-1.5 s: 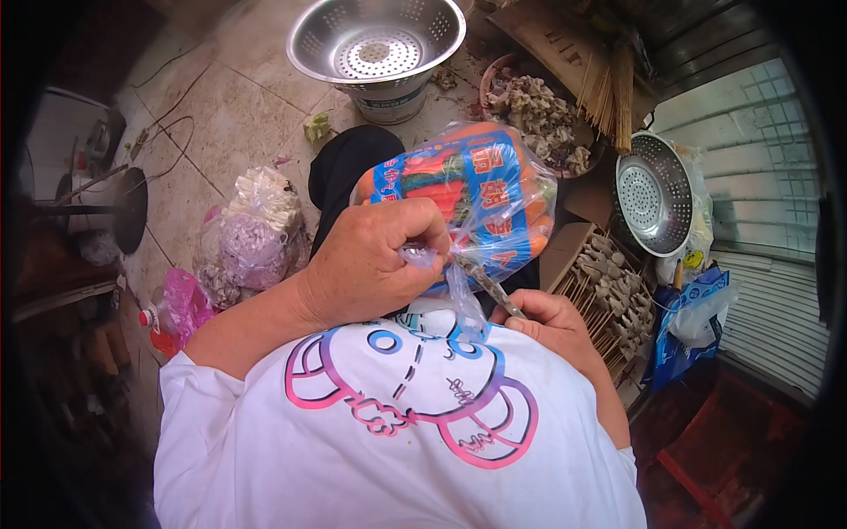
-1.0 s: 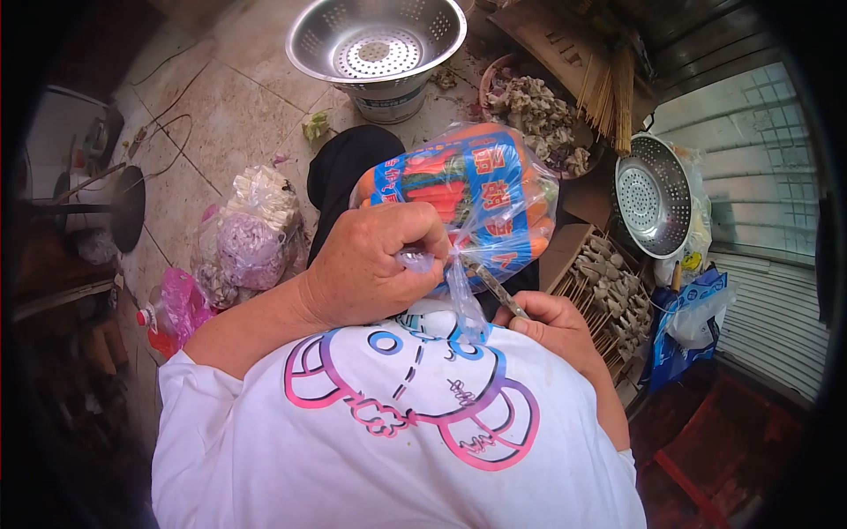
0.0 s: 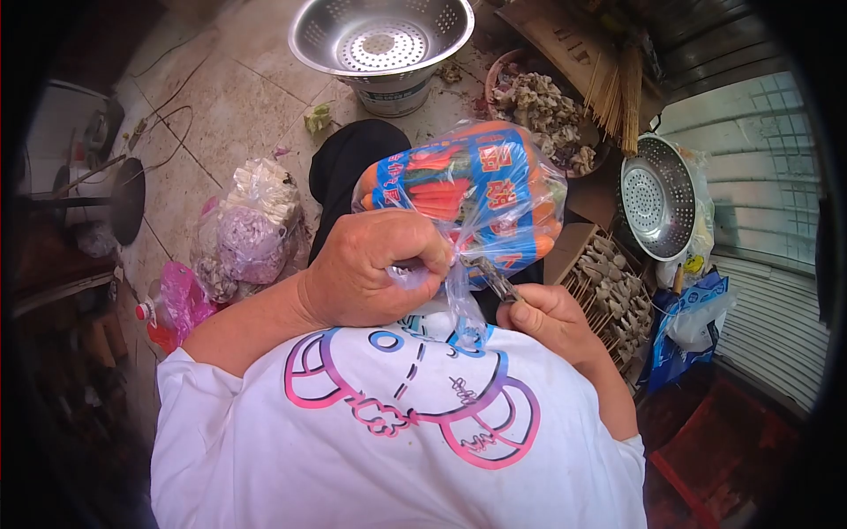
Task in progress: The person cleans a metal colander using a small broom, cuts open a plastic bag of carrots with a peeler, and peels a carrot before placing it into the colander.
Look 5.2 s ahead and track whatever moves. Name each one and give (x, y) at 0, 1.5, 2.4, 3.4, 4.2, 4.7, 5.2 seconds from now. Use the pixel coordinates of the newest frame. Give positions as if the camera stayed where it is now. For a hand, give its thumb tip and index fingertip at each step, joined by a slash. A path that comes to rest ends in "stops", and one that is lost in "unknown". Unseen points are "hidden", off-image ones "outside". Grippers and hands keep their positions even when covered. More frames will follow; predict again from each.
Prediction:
metal peeler: (495, 280) (499, 260) (501, 268) (544, 276) (514, 275) (517, 280) (506, 266)
left hand: (432, 275)/(433, 270) (460, 254)/(449, 231) (456, 265)/(440, 244) (467, 234)/(448, 257) (465, 236)/(446, 259) (464, 247)/(441, 257) (453, 243)/(450, 257)
right hand: (509, 308)/(507, 331) (524, 288)/(503, 315) (506, 299)/(501, 301) (546, 300)/(540, 320) (523, 307)/(525, 297) (526, 308)/(540, 302) (506, 297)/(490, 302)

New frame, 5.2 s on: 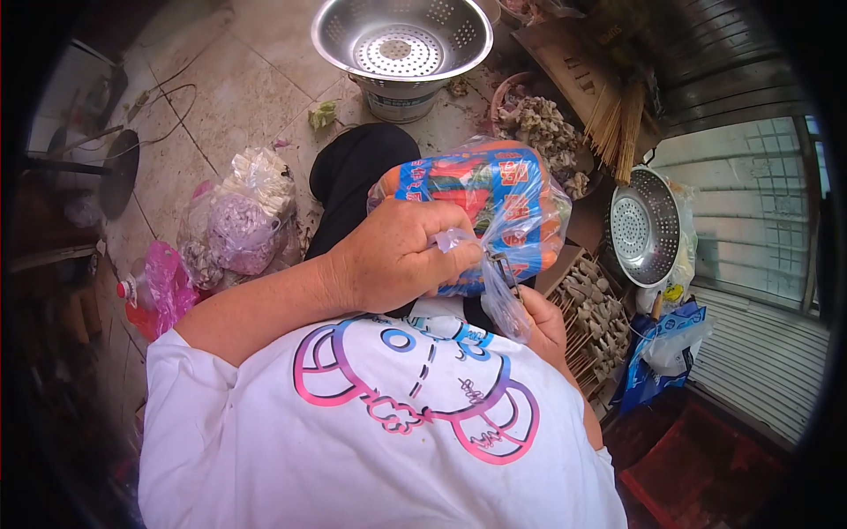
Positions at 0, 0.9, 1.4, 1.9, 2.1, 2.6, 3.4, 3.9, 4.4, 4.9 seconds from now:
left hand: (471, 251)/(464, 264) (485, 267)/(474, 260) (469, 267)/(460, 258) (472, 264)/(462, 258) (468, 265)/(454, 262) (469, 268)/(470, 256) (478, 260)/(462, 261) (477, 264)/(455, 268) (477, 267)/(455, 267) (482, 270)/(465, 272)
right hand: (506, 306)/(490, 311) (519, 298)/(496, 310) (528, 307)/(536, 312) (526, 312)/(537, 309) (524, 312)/(540, 312) (512, 305)/(509, 317) (521, 293)/(507, 323) (520, 309)/(520, 317) (515, 311)/(516, 310) (506, 303)/(496, 318)

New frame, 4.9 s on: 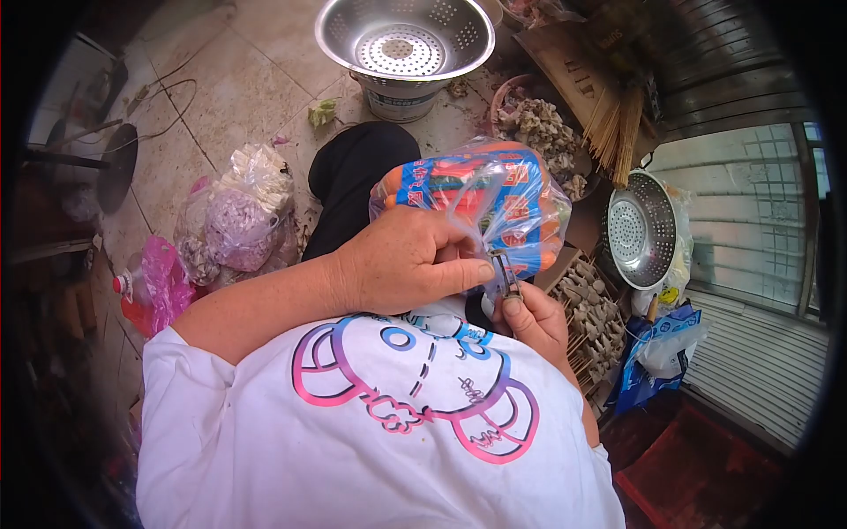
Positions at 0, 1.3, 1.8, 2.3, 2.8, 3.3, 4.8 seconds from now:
clear plastic bag of carrots: (474, 212) (478, 207) (481, 213) (476, 206) (510, 209) (509, 230) (476, 231)
metal peeler: (507, 276) (519, 284) (559, 289) (503, 238) (513, 206) (603, 209) (549, 271)
blue printed carrot label sheet: (474, 198) (478, 191) (478, 197) (473, 189) (495, 198) (504, 220) (468, 231)
left hand: (485, 266)/(467, 269) (471, 272)/(476, 250) (479, 267)/(475, 255) (473, 272)/(475, 262) (463, 311)/(464, 297) (412, 277)/(418, 250) (428, 95)/(428, 121)
right hand: (507, 300)/(496, 316) (533, 313)/(516, 334) (539, 321)/(540, 324) (497, 273)/(507, 245) (518, 244)/(528, 229) (566, 221)/(568, 206) (512, 292)/(521, 267)

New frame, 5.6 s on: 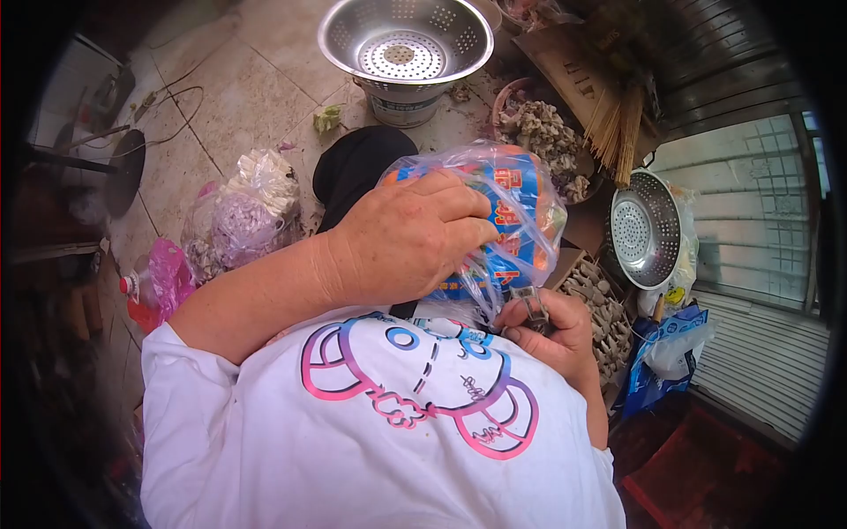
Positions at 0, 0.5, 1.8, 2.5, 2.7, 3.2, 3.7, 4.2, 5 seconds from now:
clear plastic bag of carrots: (479, 222) (479, 223) (473, 208) (469, 201) (466, 207) (470, 211) (471, 215) (466, 222) (487, 222)
metal peeler: (533, 308) (538, 285) (493, 232) (487, 201) (497, 201) (575, 203) (513, 208) (642, 202) (637, 226)
blue printed carrot label sheet: (487, 218) (481, 216) (469, 191) (465, 189) (462, 197) (470, 204) (467, 208) (463, 222) (469, 206)
left hand: (455, 258)/(490, 237) (451, 252)/(454, 241) (457, 257)/(464, 239) (448, 238)/(451, 222) (435, 244)/(437, 220) (470, 258)/(474, 236) (460, 254)/(451, 251) (348, 255)/(354, 250) (511, 259)/(548, 234)
right hand: (512, 335)/(507, 318) (505, 313)/(506, 290) (489, 254)/(501, 239) (471, 246)/(479, 234) (473, 243)/(476, 226) (513, 248)/(516, 237) (484, 256)/(492, 223) (590, 231)/(587, 225) (588, 254)/(588, 250)

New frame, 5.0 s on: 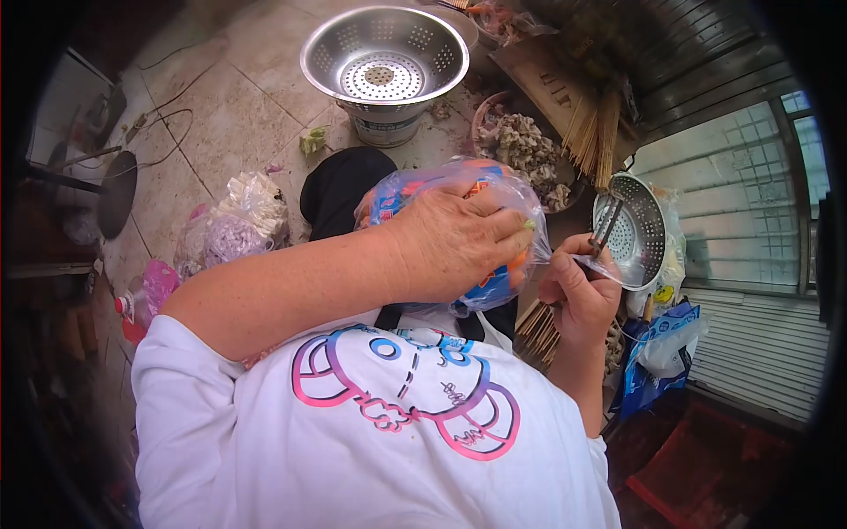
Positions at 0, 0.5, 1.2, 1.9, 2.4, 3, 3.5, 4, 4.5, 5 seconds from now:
clear plastic bag of carrots: (461, 231) (440, 230) (435, 226) (456, 221) (452, 87) (414, 52) (414, 45) (420, 59) (432, 75) (425, 226)
metal peeler: (606, 225) (592, 216) (578, 199) hidden hidden (473, 17) outside (479, 4) (502, 91) (520, 214)
blue printed carrot label sheet: (443, 218) (404, 192) (284, 245) hidden hidden hidden hidden hidden hidden hidden
left hand: (485, 266)/(519, 239) (360, 180)/(373, 159) (286, 204)/(284, 185) (422, 262)/(427, 203) (400, 135)/(400, 66) (374, 52)/(388, 67) (384, 42)/(392, 49) (385, 49)/(390, 47) (381, 48)/(393, 44) (364, 244)/(371, 243)
right hand: (559, 255)/(559, 252) (549, 254)/(553, 248) (546, 226)/(548, 213) (530, 184)/(517, 185) (527, 80)/(512, 82) (472, 31)/(465, 39) (472, 12)/(467, 20) (478, 15)/(464, 24) (535, 92)/(508, 82) (504, 242)/(500, 233)

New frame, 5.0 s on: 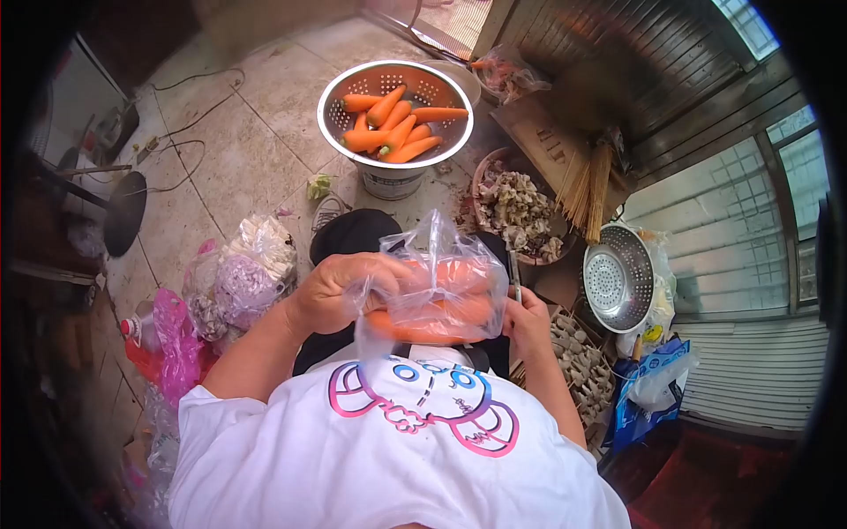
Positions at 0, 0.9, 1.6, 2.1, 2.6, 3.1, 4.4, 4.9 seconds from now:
clear plastic bag of carrots: (434, 288) (431, 299) (442, 309) (454, 305) (487, 255) (472, 189) (431, 199) (451, 243)
metal peeler: (515, 274) (467, 243) (616, 286) (691, 365) (640, 338) (557, 180) hidden hidden
long orange carrot: (439, 114) (439, 114) (439, 114) (439, 114) (439, 114) (439, 114) (531, 120) (494, 247)
left hand: (389, 308)/(394, 307) (410, 268)/(382, 282) (461, 225)/(492, 206) (428, 239)/(468, 196) (525, 298)/(574, 277) (487, 243)/(514, 204) (404, 153)/(437, 175) (431, 160)/(453, 193)
right hand: (501, 299)/(497, 290) (456, 280)/(461, 276) (539, 310)/(554, 294) (578, 406)/(598, 384) (589, 367)/(584, 345) (550, 186)/(550, 185) (579, 131)/(572, 123) (539, 254)/(535, 219)

